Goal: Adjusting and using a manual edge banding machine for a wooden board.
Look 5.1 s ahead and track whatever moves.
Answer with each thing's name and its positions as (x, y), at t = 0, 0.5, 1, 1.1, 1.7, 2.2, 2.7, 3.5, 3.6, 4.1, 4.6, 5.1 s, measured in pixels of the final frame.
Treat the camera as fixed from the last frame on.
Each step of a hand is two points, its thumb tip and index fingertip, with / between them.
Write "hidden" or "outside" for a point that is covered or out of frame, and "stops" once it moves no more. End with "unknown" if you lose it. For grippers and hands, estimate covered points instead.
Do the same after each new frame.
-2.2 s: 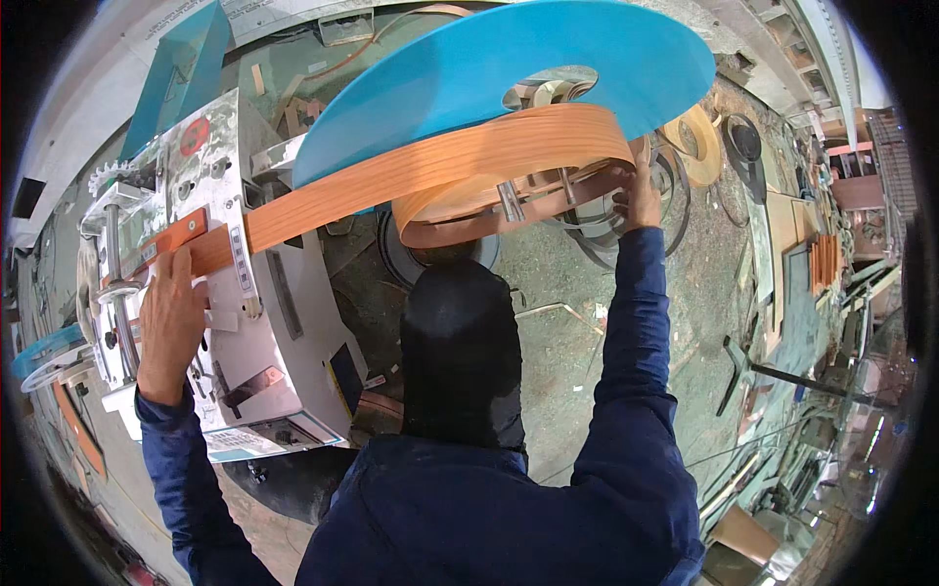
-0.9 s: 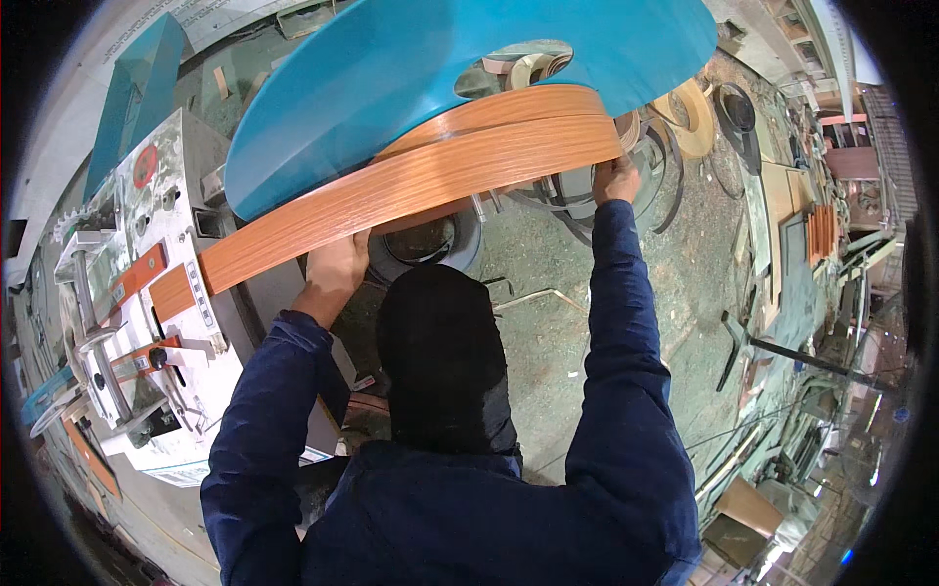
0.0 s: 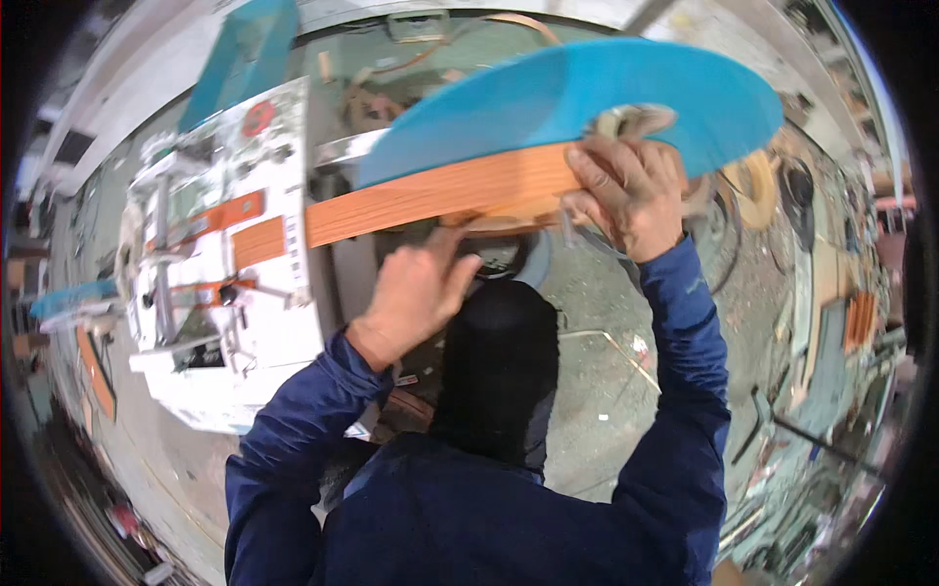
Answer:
wood-grain edge banding roll: (491, 183) (520, 188) (520, 191) (522, 190) (496, 194) (483, 191) (481, 195) (475, 199) (473, 201) (453, 197) (449, 195) (446, 193)
black knob with white clamp tab: (227, 292) (227, 292) (227, 292) (227, 292) (227, 292) (227, 292) hidden hidden hidden hidden (240, 293) (240, 278)
left hand: (470, 265)/(460, 238) (281, 343)/(257, 320) (297, 238)/(297, 215) (294, 235)/(292, 207) (254, 241)/(253, 221) (214, 376)/(177, 345) (262, 271)/(240, 228) (264, 274)/(235, 238) (265, 279)/(234, 243) (269, 270)/(233, 237) (264, 326)/(232, 297) (258, 297)/(220, 271)
right hand: (582, 195)/(579, 153) (416, 220)/(386, 207) (408, 225)/(385, 210) (410, 224)/(381, 211) (380, 225)/(349, 211) (350, 232)/(328, 220) (337, 240)/(322, 231) (362, 231)/(354, 238) (365, 234)/(356, 237) (364, 225)/(352, 242) stops

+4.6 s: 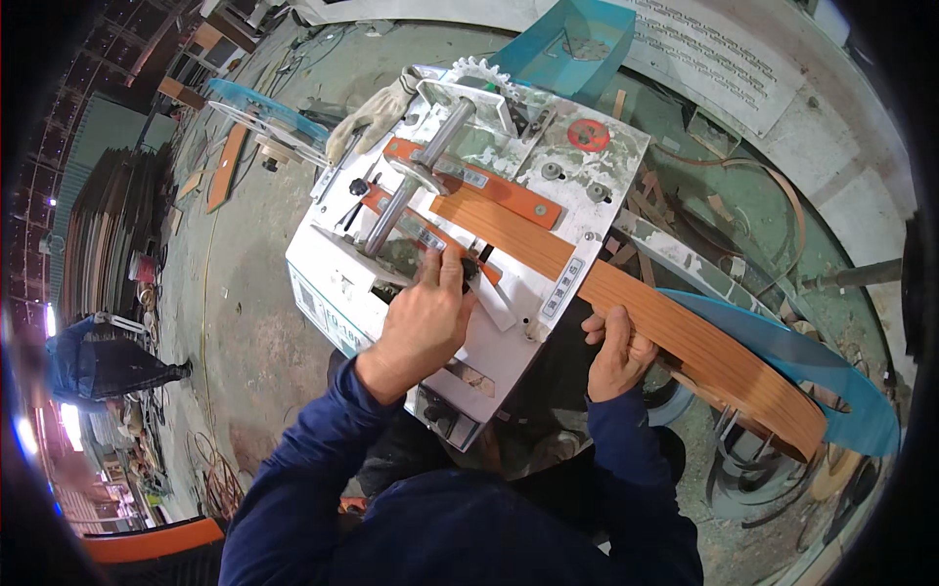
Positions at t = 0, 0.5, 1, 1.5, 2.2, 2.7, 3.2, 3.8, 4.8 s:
wood-grain edge banding roll: (697, 346) (695, 342) (701, 348) (703, 347) (705, 351) (697, 349) (719, 372) (736, 383) (737, 389)
orange guide bar: (420, 231) (420, 220) (439, 225) (428, 225) (413, 218) (421, 216) (430, 218) stops
black knob with white clamp tab: (468, 267) (477, 254) (480, 252) (480, 252) (480, 252) (480, 252) (480, 252) (482, 251) (497, 248)
left hand: (464, 309)/(453, 260) (477, 281)/(459, 230) (308, 180)/(302, 154) (372, 208)/(366, 185) (504, 292)/(464, 213) (501, 282)/(470, 206) (503, 283)/(477, 209) (510, 284)/(480, 213) (500, 279)/(478, 208)
right hand: (619, 306)/(596, 308) (620, 306)/(597, 308) (628, 307)/(606, 308) (615, 306)/(596, 306) (614, 309)/(601, 303) (560, 324)/(578, 342) (568, 268)/(568, 229) (552, 276)/(558, 246) (548, 214)/(562, 210)

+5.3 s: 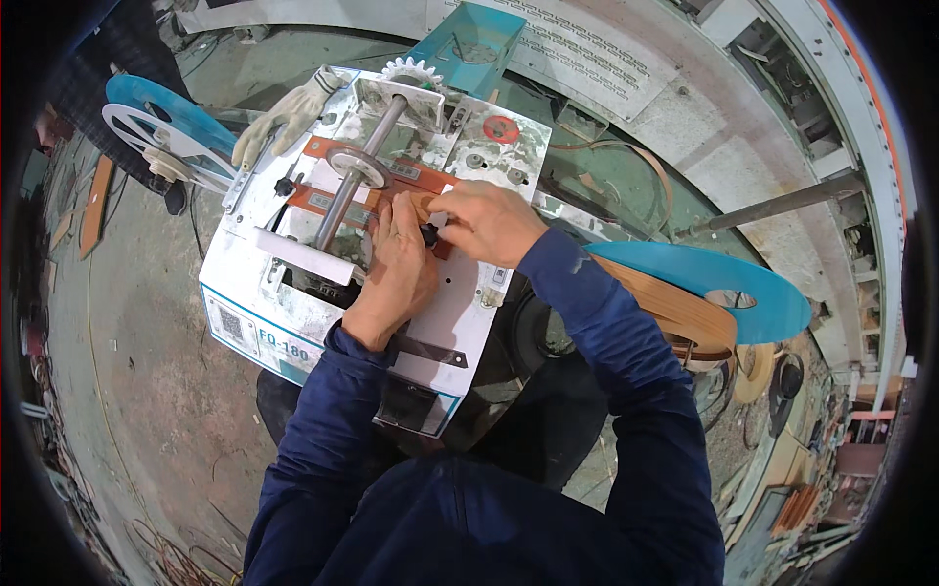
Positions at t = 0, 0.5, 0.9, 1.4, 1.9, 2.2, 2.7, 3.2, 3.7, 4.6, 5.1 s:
wood-grain edge banding roll: (660, 303) (661, 307) (665, 309) (665, 308) (664, 309) (664, 307) (621, 325) stops
left hand: (417, 250)/(405, 193) (418, 250)/(403, 194) (427, 257)/(403, 191) (412, 250)/(396, 189) (415, 254)/(397, 190) (416, 253)/(399, 190) (410, 308)/(413, 250) (282, 203)/(278, 196) (304, 181)/(300, 177) (294, 200)/(273, 181) (292, 226)/(294, 199)
right hand: (447, 232)/(443, 214) (443, 241)/(441, 232) (443, 236)/(437, 223) (450, 238)/(451, 226) (441, 235)/(446, 231) (443, 232)/(449, 229) (430, 249)/(461, 235) (421, 249)/(460, 237) (421, 249)/(461, 237) (421, 249)/(460, 240) (376, 192)/(408, 172)

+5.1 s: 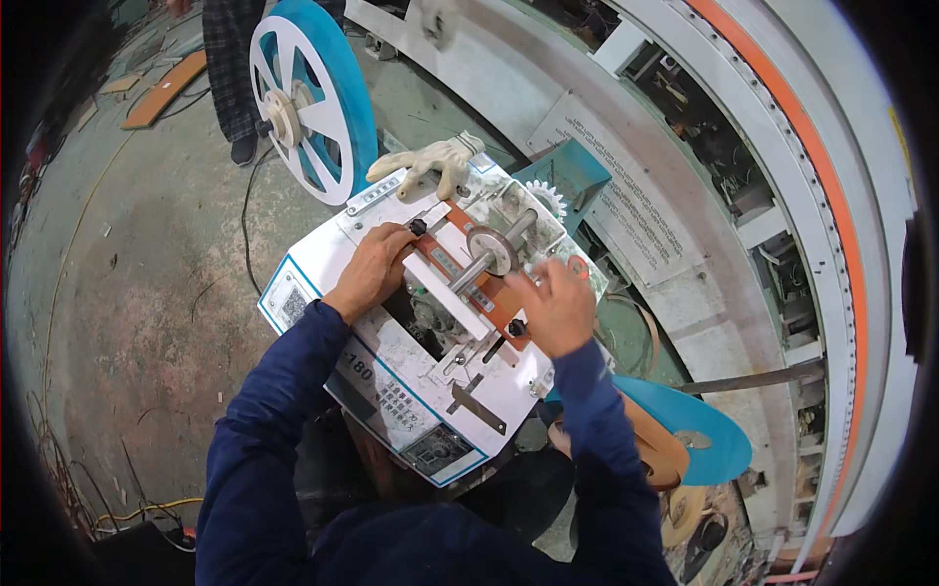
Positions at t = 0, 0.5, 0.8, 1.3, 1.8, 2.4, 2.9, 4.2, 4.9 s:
wood-grain edge banding roll: (650, 437) (650, 437) (650, 437) (650, 437) (650, 437) (650, 437) (638, 414) (626, 402) (620, 397)
left hand: (402, 259)/(418, 239) (416, 239)/(417, 228) (412, 234)/(414, 227) (408, 237)/(406, 232) (404, 231)/(402, 222) (387, 213)/(384, 211) (460, 327)/(476, 304) (466, 341)/(488, 295) (473, 342)/(492, 297)
right hand: (510, 278)/(536, 276) (430, 237)/(427, 225) (427, 236)/(430, 223) (430, 242)/(441, 229) (423, 233)/(433, 227) (609, 380)/(594, 384) (588, 387)/(571, 385) (572, 382)/(552, 377) (557, 388)/(544, 378)

